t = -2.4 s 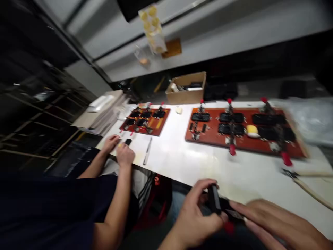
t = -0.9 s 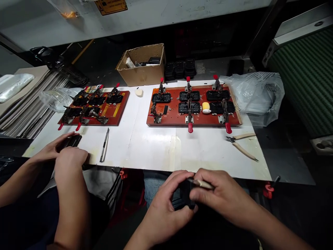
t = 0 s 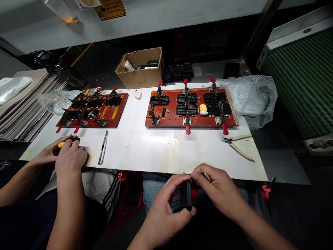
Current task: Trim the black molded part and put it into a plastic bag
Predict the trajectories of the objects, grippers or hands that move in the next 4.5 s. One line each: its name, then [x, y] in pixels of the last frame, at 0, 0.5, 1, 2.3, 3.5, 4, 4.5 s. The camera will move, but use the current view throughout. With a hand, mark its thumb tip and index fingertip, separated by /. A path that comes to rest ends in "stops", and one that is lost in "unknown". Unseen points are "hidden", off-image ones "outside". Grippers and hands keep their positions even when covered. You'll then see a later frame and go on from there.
black molded plastic part: [186, 194] [178, 185] [186, 194] [181, 191] [178, 150] [183, 165] [185, 164]
metal utility knife: [207, 176] [211, 192] [208, 188] [192, 205] [228, 158] stops
small yellow and white applicator: [203, 109] [203, 109] [203, 109] [203, 109] [202, 107] [190, 163] [188, 153]
left hand: [193, 209]/[192, 179] [181, 192]/[176, 167] [193, 207]/[187, 176] [182, 207]/[187, 175] [181, 152]/[172, 139] [186, 180]/[184, 150] [189, 178]/[185, 151]
right hand: [192, 175]/[196, 188] [193, 199]/[193, 186] [195, 194]/[189, 179] [203, 209]/[186, 196] [202, 110]/[203, 108] [195, 164]/[191, 156] [193, 157]/[187, 149]

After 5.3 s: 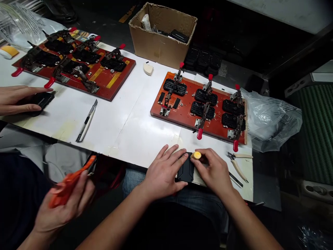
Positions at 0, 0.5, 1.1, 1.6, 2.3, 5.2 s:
small yellow and white applicator: [197, 156] [196, 186] [199, 182] [199, 172] [220, 117] [217, 116]
right hand: [193, 163]/[193, 158] [196, 181]/[190, 178] [199, 176]/[193, 174] [201, 172]/[197, 170] [218, 114]/[225, 113] unknown

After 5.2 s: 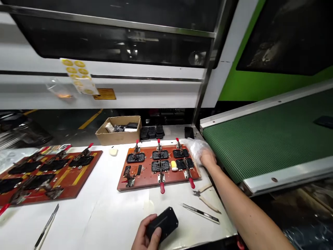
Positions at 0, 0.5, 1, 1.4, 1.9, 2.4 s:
black molded plastic part: hidden hidden [164, 217] [171, 222] [165, 225] outside
small clear plastic bag: hidden hidden [207, 172] [179, 221] [183, 209] [162, 222]

